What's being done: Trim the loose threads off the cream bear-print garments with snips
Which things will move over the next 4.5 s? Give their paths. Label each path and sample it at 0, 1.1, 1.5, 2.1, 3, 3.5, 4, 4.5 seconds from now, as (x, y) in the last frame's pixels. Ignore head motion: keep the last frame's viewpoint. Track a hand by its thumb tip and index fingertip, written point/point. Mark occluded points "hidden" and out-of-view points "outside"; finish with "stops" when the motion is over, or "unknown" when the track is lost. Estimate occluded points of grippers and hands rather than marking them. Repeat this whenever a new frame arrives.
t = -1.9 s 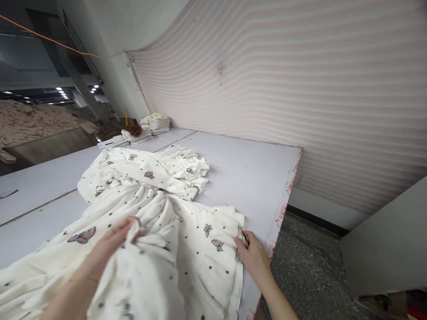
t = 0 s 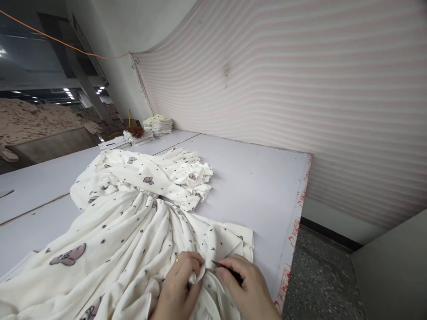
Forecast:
black thread snips: (230, 271) (224, 266) (219, 268) (253, 237) (244, 258) (234, 272) (228, 265) (230, 267)
cream bear-print garment: (177, 253) (174, 248) (174, 250) (157, 249) (131, 248) stops
cream bear-print garment: hidden hidden hidden (222, 253) (196, 244) (192, 242) stops
left hand: (198, 273)/(198, 280) (204, 256)/(202, 260) (210, 260)/(206, 266) unknown
right hand: (219, 269)/(214, 265) (212, 263)/(208, 260) (209, 267)/(204, 270) (251, 237)/(250, 235) (237, 253)/(232, 250) (225, 269)/(220, 255) (218, 270)/(218, 253) (217, 270)/(216, 258)

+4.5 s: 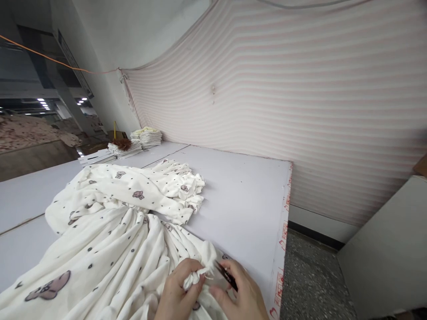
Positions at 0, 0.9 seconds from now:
black thread snips: (227, 276) (215, 266)
right hand: (215, 280)/(213, 268) (207, 263)/(205, 270)

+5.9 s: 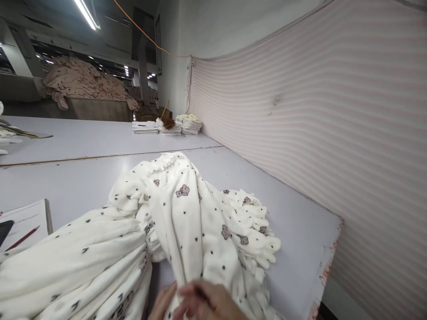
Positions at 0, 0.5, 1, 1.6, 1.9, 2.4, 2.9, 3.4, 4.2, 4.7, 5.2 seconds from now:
black thread snips: (202, 295) (267, 299) outside outside outside outside outside outside outside outside outside
cream bear-print garment: hidden (207, 269) (218, 286) (223, 293) (222, 292) (224, 295) (228, 302) (225, 297) (214, 286) (188, 264) (183, 262)
right hand: (201, 282)/(190, 280) (265, 299)/(253, 287) outside outside outside outside outside outside outside outside outside

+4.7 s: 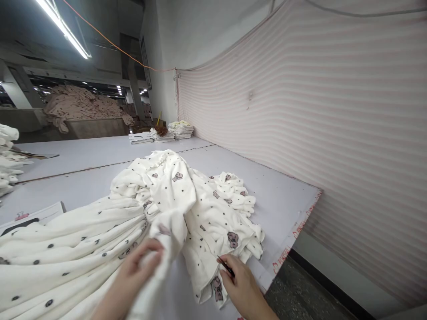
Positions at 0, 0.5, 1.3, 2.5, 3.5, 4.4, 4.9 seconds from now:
black thread snips: (227, 267) (215, 268) (215, 264) (214, 255) (213, 260) (207, 261) (207, 264)
cream bear-print garment: (206, 249) (203, 246) (196, 241) (197, 239) (196, 236) (196, 238) (196, 240)
left hand: (162, 252)/(162, 253) (191, 309)/(189, 294) (185, 270)/(190, 268) (186, 268)/(193, 271) (187, 266)/(185, 270) (192, 263)/(197, 258) (194, 263)/(197, 261)
right hand: (226, 268)/(218, 262) (212, 271)/(205, 269) (211, 267)/(206, 261) (207, 252)/(204, 261) (207, 263)/(206, 262) (205, 263)/(200, 254) (205, 264)/(200, 257)

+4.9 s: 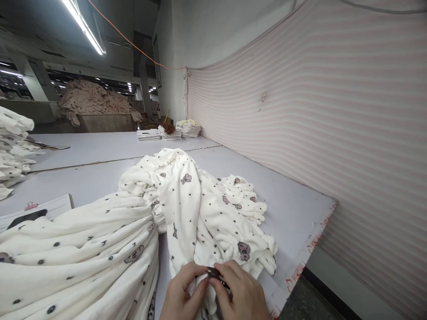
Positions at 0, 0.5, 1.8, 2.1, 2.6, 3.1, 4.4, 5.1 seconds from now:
black thread snips: (219, 277) (215, 284) (221, 281) (221, 283) (243, 271) (248, 257) (251, 282) (245, 279)
cream bear-print garment: (207, 249) (208, 248) (207, 248) (207, 250) (192, 235) (177, 219) stops
right hand: (217, 278)/(211, 269) (209, 281)/(209, 271) (212, 280)/(210, 271) (212, 280)/(207, 277) (232, 272)/(227, 264) (252, 260)/(245, 237) (243, 287)/(235, 270) (237, 283)/(230, 266)

